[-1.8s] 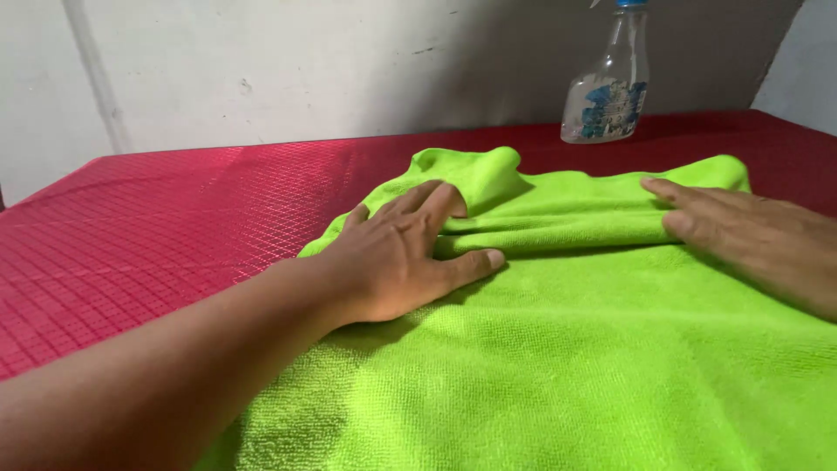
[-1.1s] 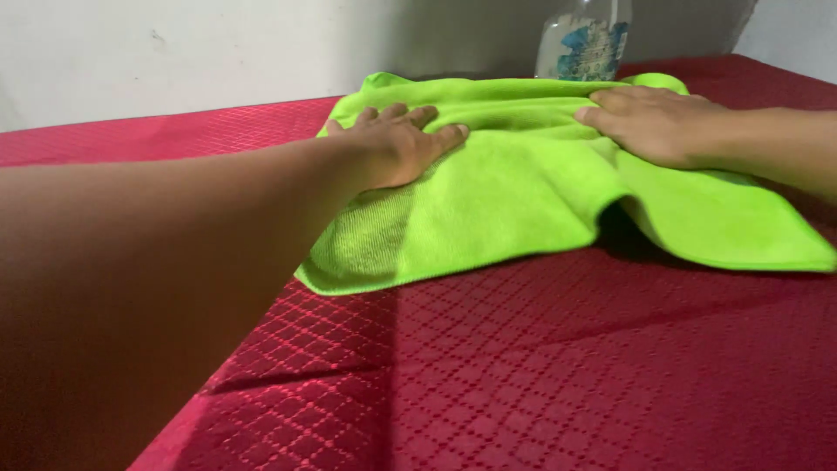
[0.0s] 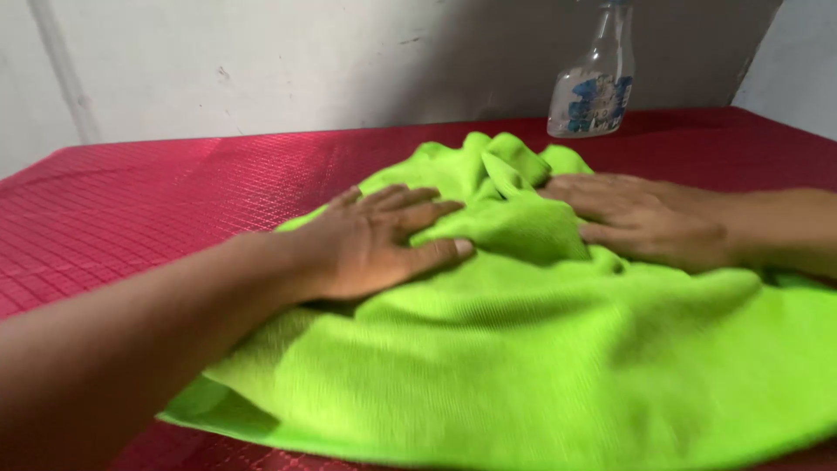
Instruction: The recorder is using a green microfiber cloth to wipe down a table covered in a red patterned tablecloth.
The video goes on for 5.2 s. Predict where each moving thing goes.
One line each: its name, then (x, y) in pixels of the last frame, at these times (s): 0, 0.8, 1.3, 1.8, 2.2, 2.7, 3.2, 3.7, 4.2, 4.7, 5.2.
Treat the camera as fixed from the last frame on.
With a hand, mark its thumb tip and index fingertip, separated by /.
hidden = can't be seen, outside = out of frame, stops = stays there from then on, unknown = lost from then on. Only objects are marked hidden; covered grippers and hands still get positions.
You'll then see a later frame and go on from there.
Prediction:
green microfiber cloth: (517, 288) (474, 217) (480, 265) (479, 282) (465, 222) (439, 228) (470, 302) (436, 253) (426, 209) (454, 295) (442, 266)
left hand: (452, 267)/(460, 210) (431, 180)/(394, 155) (428, 214)/(381, 183) (429, 235)/(410, 189) (433, 179)/(404, 144) (407, 189)/(362, 167) (402, 275)/(385, 220) (414, 206)/(386, 165) (388, 174)/(345, 153) (411, 243)/(357, 206) (404, 224)/(377, 178)
right hand: (602, 250)/(549, 219) (511, 169)/(522, 144) (518, 201)/(530, 168) (537, 237)/(507, 186) (506, 178)/(495, 140) (464, 190)/(481, 167) (498, 246)/(477, 211) (461, 208)/(440, 173) (447, 180)/(469, 152) (481, 242)/(469, 190) (481, 218)/(450, 178)

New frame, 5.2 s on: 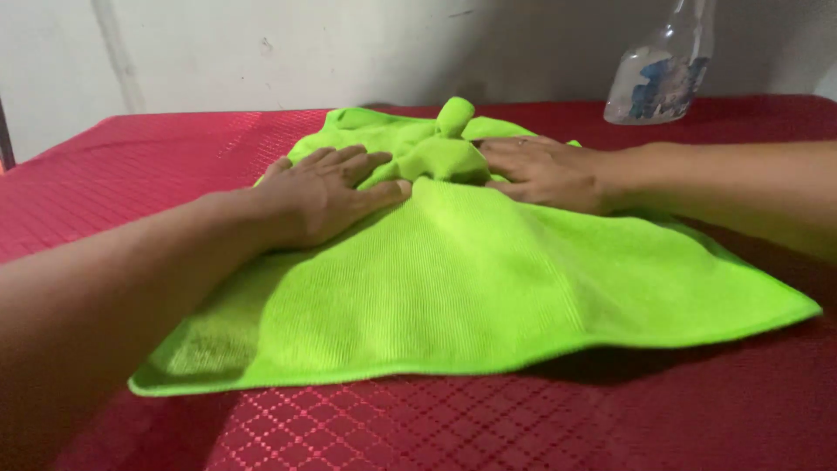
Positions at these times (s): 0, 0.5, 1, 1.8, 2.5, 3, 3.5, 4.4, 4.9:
green microfiber cloth: (445, 235) (431, 186) (436, 225) (423, 212) (427, 214) (438, 261) (410, 206) (410, 264) (427, 241)
left hand: (407, 193)/(386, 154) (403, 156)/(367, 130) (393, 189)/(348, 166) (384, 176)/(360, 138) (381, 174)/(326, 155) (387, 227)/(361, 181) (377, 170)/(348, 138) (360, 214)/(308, 185) (382, 204)/(358, 164)
right hand: (481, 190)/(456, 155) (439, 182)/(438, 130) (459, 207)/(460, 157) (446, 173)/(429, 136) (455, 217)/(454, 146) (462, 217)/(438, 172) (417, 178)/(405, 144) (446, 210)/(448, 171) (469, 194)/(446, 153)

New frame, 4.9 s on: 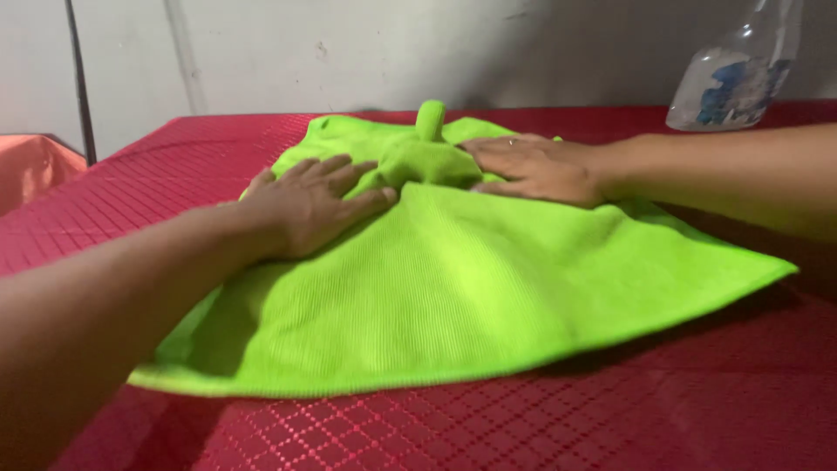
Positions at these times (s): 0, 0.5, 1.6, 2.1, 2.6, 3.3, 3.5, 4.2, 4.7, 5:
green microfiber cloth: (438, 235) (431, 185) (447, 261) (434, 180) (435, 193) (450, 250) (463, 232) (440, 184) (460, 259) (470, 263)
left hand: (391, 198)/(370, 159) (390, 160)/(358, 130) (390, 226)/(386, 172) (409, 150)/(385, 117) (394, 156)/(347, 143) (407, 213)/(395, 165) (412, 199)/(395, 153) (397, 148)/(354, 135) (429, 206)/(402, 170) (422, 229)/(422, 172)
right hand: (481, 188)/(461, 146) (451, 159)/(460, 132) (517, 226)/(493, 176) (446, 152)/(445, 124) (455, 159)/(484, 132) (517, 207)/(482, 159) (502, 202)/(463, 148) (451, 154)/(483, 133) (480, 209)/(483, 165) (508, 220)/(472, 167)

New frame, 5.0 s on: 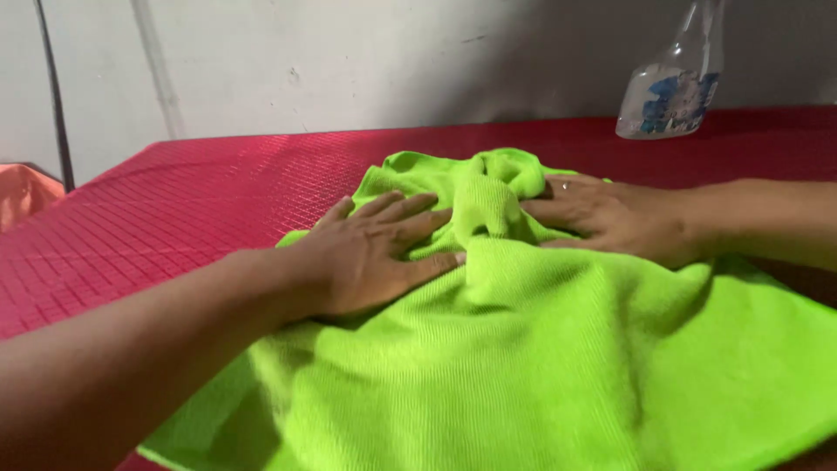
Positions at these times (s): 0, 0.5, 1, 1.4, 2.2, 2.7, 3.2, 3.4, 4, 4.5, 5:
green microfiber cloth: (497, 294) (487, 233) (461, 199) (495, 277) (497, 239) (466, 213) (503, 291) (501, 305) (494, 231) (486, 223) (503, 298)
left hand: (454, 264)/(445, 204) (468, 194)/(435, 153) (441, 167)/(397, 151) (470, 231)/(433, 193) (467, 212)/(437, 160) (447, 180)/(404, 156) (472, 249)/(433, 205) (452, 265)/(434, 208) (461, 206)/(432, 159) (455, 192)/(425, 160) (454, 262)/(439, 205)
right hand: (535, 252)/(492, 197) (494, 199)/(481, 142) (477, 174)/(500, 147) (504, 226)/(505, 184) (528, 205)/(488, 162) (476, 181)/(493, 152) (527, 242)/(520, 196) (559, 254)/(525, 203) (528, 205)/(487, 171) (495, 197)/(491, 161) (534, 242)/(511, 192)

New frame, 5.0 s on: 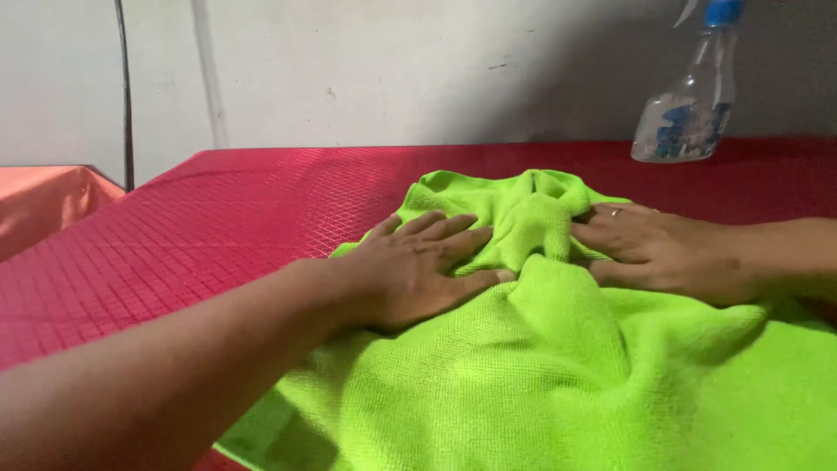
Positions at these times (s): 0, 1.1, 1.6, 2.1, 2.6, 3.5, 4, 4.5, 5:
green microfiber cloth: (543, 314) (534, 210) (543, 308) (510, 258) (489, 244) (523, 302) (511, 239) (506, 280) (534, 316)
left hand: (504, 278)/(484, 222) (493, 176)/(461, 155) (499, 284)/(485, 227) (469, 234)/(447, 188) (442, 215)/(392, 190) (478, 269)/(454, 214) (477, 224)/(446, 185) (469, 239)/(424, 206) (489, 275)/(459, 222)
right hand: (573, 261)/(549, 212) (567, 226)/(554, 193) (554, 206)/(536, 174) (541, 215)/(519, 175) (514, 208)/(533, 183) (563, 259)/(522, 211) (518, 217)/(512, 179) (537, 230)/(550, 195) (580, 272)/(542, 213)

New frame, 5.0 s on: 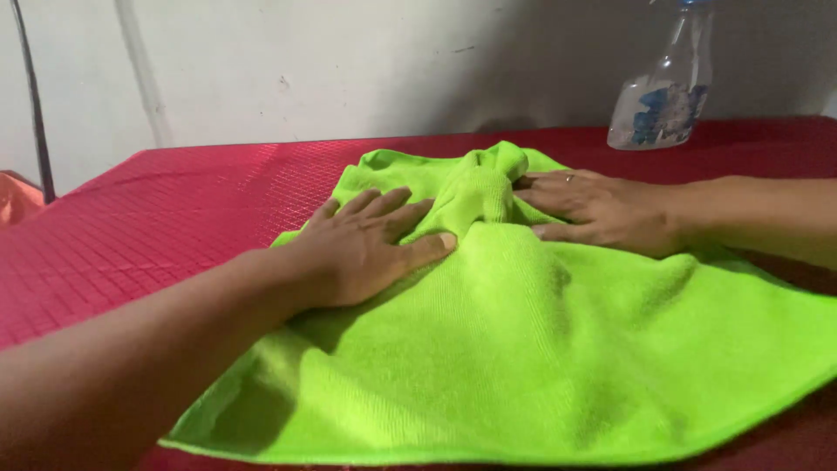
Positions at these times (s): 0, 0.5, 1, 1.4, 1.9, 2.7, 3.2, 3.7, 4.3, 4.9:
green microfiber cloth: (497, 281) (489, 216) (475, 228) (518, 294) (529, 266) (514, 236) (555, 301) (545, 271) (516, 232) (558, 321)
left hand: (450, 242)/(422, 196) (451, 190)/(415, 153) (428, 194)/(390, 171) (460, 242)/(417, 190) (494, 228)/(473, 188) (476, 193)/(429, 164) (501, 270)/(484, 217) (506, 223)/(483, 185) (483, 190)/(446, 162) (508, 276)/(497, 220)
right hand: (537, 236)/(501, 185) (517, 180)/(513, 144) (510, 190)/(532, 158) (598, 230)/(579, 179) (575, 244)/(533, 195) (519, 196)/(538, 165) (612, 249)/(584, 193) (579, 221)/(543, 170) (527, 187)/(545, 163) (603, 256)/(574, 197)

